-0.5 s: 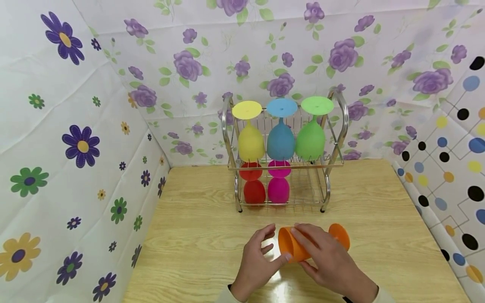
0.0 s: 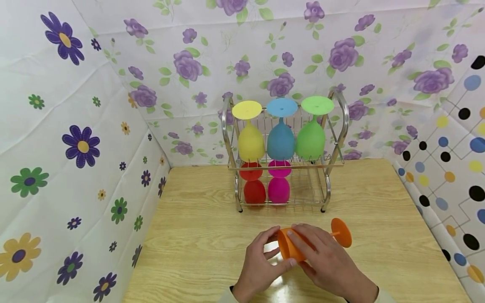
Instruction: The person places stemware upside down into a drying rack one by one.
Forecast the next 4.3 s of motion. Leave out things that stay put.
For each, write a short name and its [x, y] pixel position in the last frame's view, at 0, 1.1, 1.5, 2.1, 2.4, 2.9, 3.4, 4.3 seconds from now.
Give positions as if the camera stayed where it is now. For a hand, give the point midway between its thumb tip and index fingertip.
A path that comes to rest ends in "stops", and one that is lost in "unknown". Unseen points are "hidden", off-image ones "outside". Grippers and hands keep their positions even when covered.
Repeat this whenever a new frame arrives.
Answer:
orange plastic wine glass: [305, 242] [297, 219] [302, 225] [305, 219] [308, 210] [307, 201] [310, 196] [305, 184]
left hand: [284, 238] [275, 225] [280, 231] [255, 218] [240, 208] [233, 198] [235, 189] [235, 188]
right hand: [287, 245] [307, 218] [301, 219] [304, 213] [305, 207] [303, 198] [305, 192] [303, 181]

